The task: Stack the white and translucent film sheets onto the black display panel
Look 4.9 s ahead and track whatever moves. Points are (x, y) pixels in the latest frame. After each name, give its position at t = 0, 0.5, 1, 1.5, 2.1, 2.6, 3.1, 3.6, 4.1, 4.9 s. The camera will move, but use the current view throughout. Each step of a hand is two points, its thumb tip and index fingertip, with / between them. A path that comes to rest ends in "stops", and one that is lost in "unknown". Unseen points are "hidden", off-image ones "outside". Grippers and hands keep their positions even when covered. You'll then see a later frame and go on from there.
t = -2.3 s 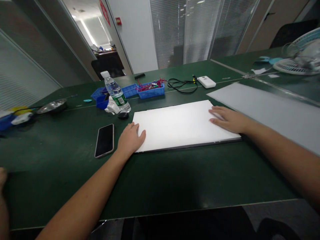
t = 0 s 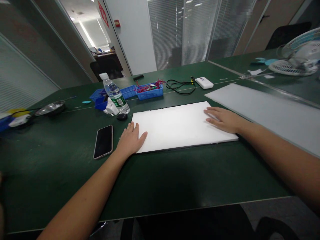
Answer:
translucent film sheet: (275, 115) (275, 115) (279, 113) (280, 112) (211, 113) (196, 122) (192, 125) (183, 126) (179, 126) (178, 127)
right hand: (206, 120)/(201, 111) (212, 113)/(207, 108) (228, 108)/(239, 106) (246, 101)/(246, 106) (209, 117)/(209, 118) (201, 130)/(195, 128) (218, 111)/(219, 112) (215, 110)/(216, 108) stops

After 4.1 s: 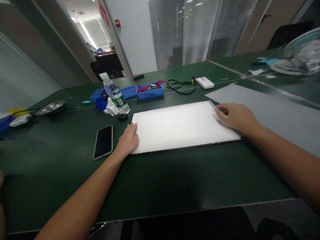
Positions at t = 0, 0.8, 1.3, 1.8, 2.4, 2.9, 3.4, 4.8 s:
left hand: (135, 134)/(136, 124) (137, 132)/(136, 125) (139, 132)/(136, 125) (140, 132)/(137, 124) (140, 134)/(138, 124) (140, 135)/(139, 125) (142, 135)/(140, 125) (145, 135)/(141, 126)
right hand: (216, 111)/(217, 108) (216, 111)/(215, 109) (216, 111)/(215, 110) (216, 112)/(216, 113) (219, 112)/(215, 111) (219, 113)/(215, 113) (217, 113)/(215, 112) (230, 109)/(238, 110)

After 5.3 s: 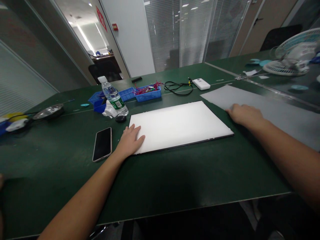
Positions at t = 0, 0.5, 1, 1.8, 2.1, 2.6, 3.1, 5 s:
translucent film sheet: (275, 115) (275, 114) (220, 100) (188, 123) (186, 124) (179, 126) (174, 127) (175, 126)
right hand: (227, 109)/(234, 109) (238, 108)/(236, 104) (212, 111)/(205, 105) (200, 121)/(193, 110) (225, 106)/(231, 105) (215, 111)/(217, 106) (211, 112)/(211, 108) (214, 107)/(212, 105)

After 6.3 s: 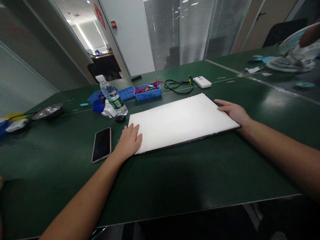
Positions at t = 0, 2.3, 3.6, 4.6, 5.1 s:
glossy black display panel: hidden (258, 138) (260, 136) (243, 133) (212, 140)
left hand: (140, 134)/(138, 126) (236, 122)/(252, 118) (238, 118)/(241, 116) (220, 133)/(220, 131) (175, 154)/(180, 146)
right hand: (216, 110)/(214, 102) (261, 129)/(249, 115) (247, 119)/(238, 111) (239, 112)/(240, 104) (253, 114)/(246, 107)

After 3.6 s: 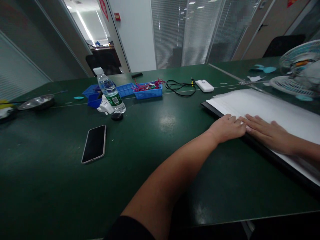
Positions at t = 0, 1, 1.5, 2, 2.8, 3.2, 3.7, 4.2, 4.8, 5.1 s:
glossy black display panel: (260, 147) (245, 143) (214, 149) (175, 135) (179, 129) stops
translucent white film sheet: (278, 120) (278, 120) (278, 120) (275, 119) (219, 103) (185, 120) (178, 127) stops
left hand: (241, 127)/(242, 125) (221, 141)/(220, 138) (174, 160)/(180, 151) (162, 161)/(170, 150) (160, 145)/(161, 134) (159, 153)/(168, 147) (154, 148)/(155, 140) (153, 148)/(153, 140) (142, 132)/(137, 123) (143, 135)/(134, 126)
right hand: (248, 128)/(239, 118) (240, 120)/(241, 111) (253, 123)/(246, 115) (242, 122)/(247, 115) (206, 120)/(199, 114) (190, 135)/(185, 134) (199, 125)/(194, 121) (216, 111)/(214, 111) (232, 108)/(240, 106) (243, 107)/(242, 110)

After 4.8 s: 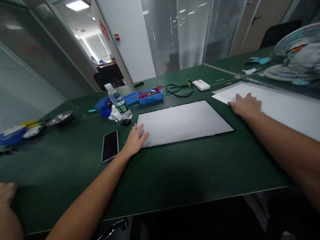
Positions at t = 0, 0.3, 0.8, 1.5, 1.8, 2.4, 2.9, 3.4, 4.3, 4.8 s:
translucent white film sheet: (278, 109) (277, 108) (215, 109) (189, 122) (182, 123) (178, 123) stops
translucent film sheet: hidden hidden (277, 111) (277, 111) (277, 111) (277, 111) (277, 111) (277, 111) (278, 109) (207, 113)
left hand: (148, 133)/(143, 126) (150, 135)/(141, 128) (150, 136)/(142, 129) (150, 136)/(141, 128) (144, 137)/(142, 127) (144, 135)/(142, 127) (142, 136)/(143, 128) (145, 135)/(143, 128) stops
right hand: (229, 101)/(237, 99) (238, 99)/(239, 102) (201, 114)/(202, 115) (195, 118)/(193, 117) (203, 110)/(204, 113) (197, 116)/(194, 118) (196, 118)/(193, 119) (218, 102)/(217, 98) (240, 98)/(238, 98) (196, 122)/(191, 120)

